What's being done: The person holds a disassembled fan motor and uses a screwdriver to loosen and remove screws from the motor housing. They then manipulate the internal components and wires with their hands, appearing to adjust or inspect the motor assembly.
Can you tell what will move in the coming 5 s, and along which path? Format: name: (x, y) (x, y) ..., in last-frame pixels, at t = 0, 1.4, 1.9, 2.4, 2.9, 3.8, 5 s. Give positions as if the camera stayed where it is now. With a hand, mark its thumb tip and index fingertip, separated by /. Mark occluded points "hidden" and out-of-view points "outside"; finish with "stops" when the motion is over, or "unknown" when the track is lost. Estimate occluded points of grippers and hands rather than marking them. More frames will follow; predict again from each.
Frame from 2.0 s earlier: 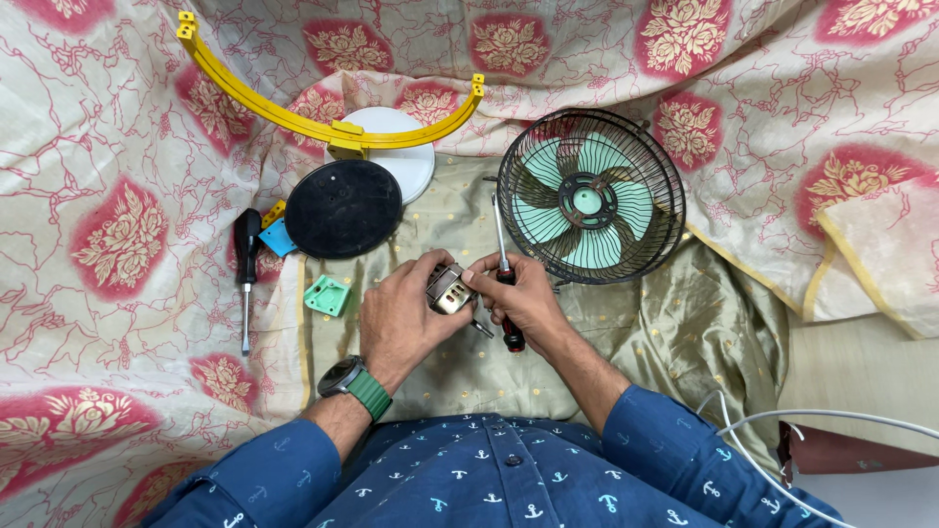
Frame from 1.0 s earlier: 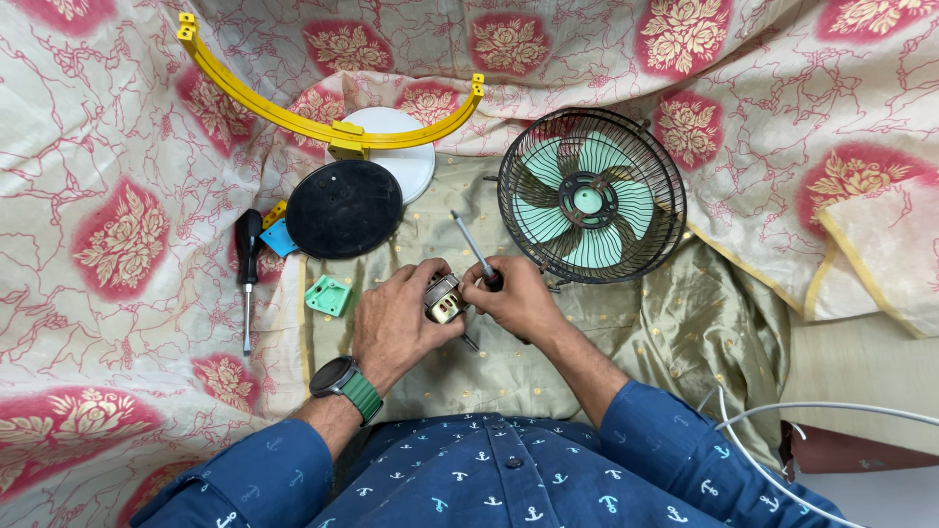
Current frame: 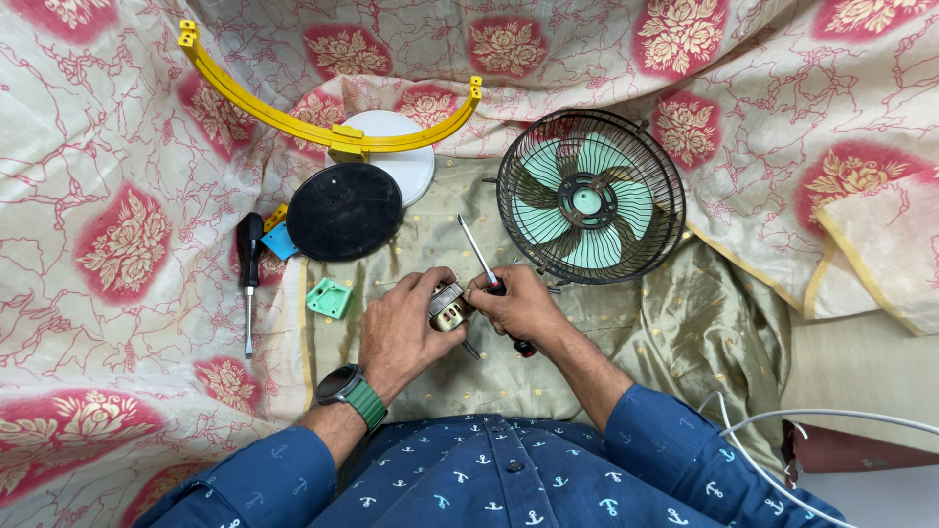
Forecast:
metal fan motor: (448, 308) (436, 310) (428, 295) (415, 283) (407, 287) (404, 284) (411, 280)
red and black handled screwdriver: (494, 285) (475, 282) (498, 279) (517, 296) (517, 294) (508, 294) (493, 299)
left hand: (461, 329)/(447, 279) (449, 330)/(436, 284) (447, 288)/(413, 265) (398, 265)/(392, 264) (384, 270)/(388, 273) (377, 277)/(401, 269) (384, 275)/(414, 269)
right hand: (470, 296)/(471, 302) (460, 301)/(465, 303) (466, 276)/(466, 282) (492, 287)/(493, 295) (505, 308)/(505, 299) (496, 312)/(501, 309) (466, 290)/(460, 287)

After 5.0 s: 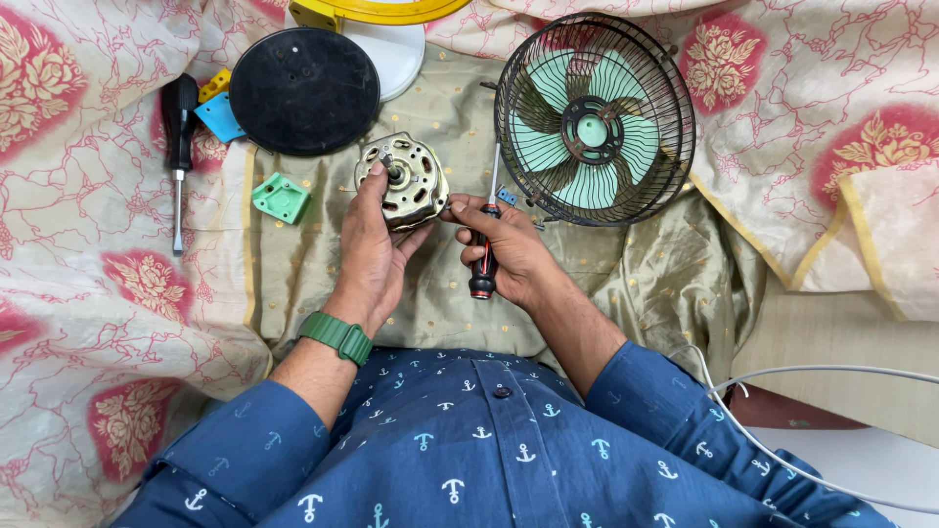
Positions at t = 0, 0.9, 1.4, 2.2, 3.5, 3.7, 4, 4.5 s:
metal fan motor: (402, 183) (399, 178) (395, 175) (395, 180) (425, 238) (426, 238) (405, 224) (389, 217)
red and black handled screwdriver: (489, 220) (483, 222) (482, 215) (483, 203) (497, 187) (492, 186) (490, 182) (453, 165)
left hand: (373, 171)/(405, 171) (377, 168)/(396, 165) (370, 169)/(390, 164) (384, 176)/(384, 179) (450, 259)/(428, 203) (450, 261)/(423, 200) (433, 229)/(390, 189) (420, 220)/(368, 186)
right hand: (461, 205)/(452, 201) (455, 203)/(446, 212) (456, 199)/(444, 203) (452, 193)/(443, 186) (444, 225)/(447, 179) (443, 223)/(443, 180) (480, 172)/(466, 161) (444, 167)/(468, 152)

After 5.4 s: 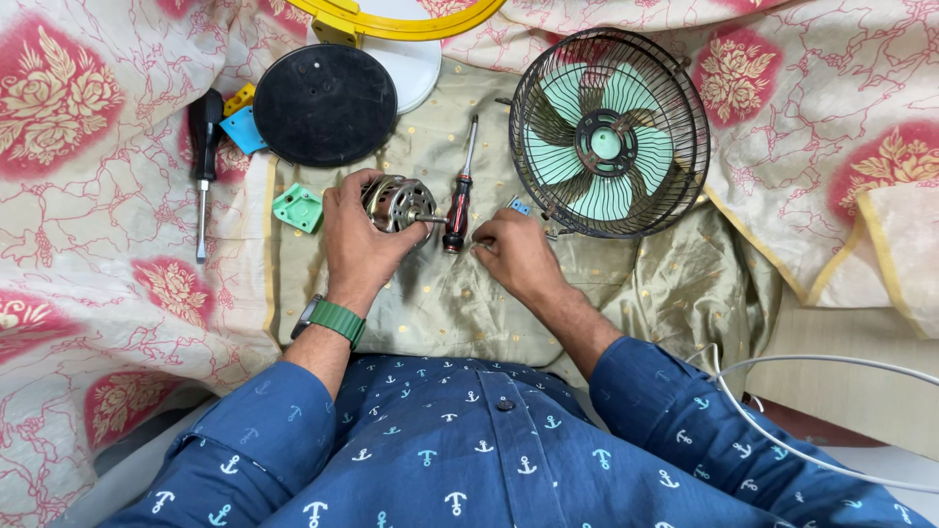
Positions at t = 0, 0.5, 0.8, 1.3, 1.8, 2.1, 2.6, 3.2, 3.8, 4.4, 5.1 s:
metal fan motor: (396, 205) (399, 210) (397, 214) (407, 220) (410, 219) (409, 220) (410, 221) stops
long thin metal screw: (477, 243) (473, 218) (470, 202) (426, 192) (425, 194) (427, 195) (421, 196) stops
left hand: (425, 225)/(377, 175) (417, 237)/(377, 177) (423, 240)/(371, 184) (444, 233)/(384, 193) (450, 233)/(385, 194) (446, 233)/(382, 196) stops
right hand: (478, 251)/(478, 241) (478, 247)/(478, 238) (482, 208)/(478, 200) (448, 181)/(438, 178) (442, 189)/(440, 179) (442, 190)/(443, 182) (437, 199)/(436, 187) (429, 202)/(421, 189) (425, 204)/(424, 195) (428, 198)/(421, 191) (433, 195)/(421, 178)

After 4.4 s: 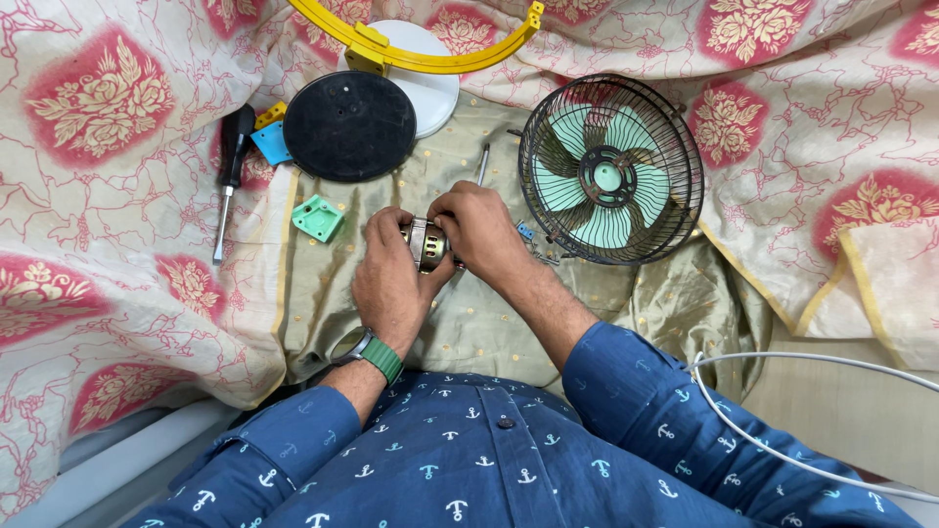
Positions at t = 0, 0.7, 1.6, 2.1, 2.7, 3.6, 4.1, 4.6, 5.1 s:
right hand: (442, 221)/(435, 214) (446, 219)/(436, 202) (439, 220)/(432, 208) (438, 217)/(428, 208) (445, 206)/(443, 196) (442, 223)/(431, 211) (439, 224)/(437, 213) (440, 225)/(443, 214) (442, 227)/(448, 218)

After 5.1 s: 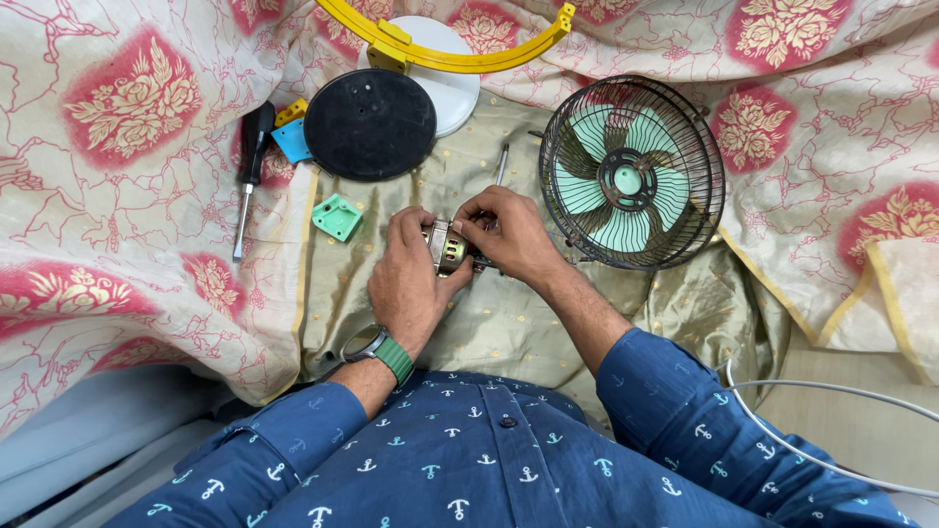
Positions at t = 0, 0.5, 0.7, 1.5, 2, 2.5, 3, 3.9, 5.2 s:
right hand: (458, 228)/(464, 219) (459, 230)/(462, 220) (457, 227)/(460, 218) (458, 225)/(461, 220) (456, 228)/(462, 223) (458, 227)/(464, 223) (458, 226)/(461, 220) (490, 237)/(463, 213) (460, 226)/(465, 224)

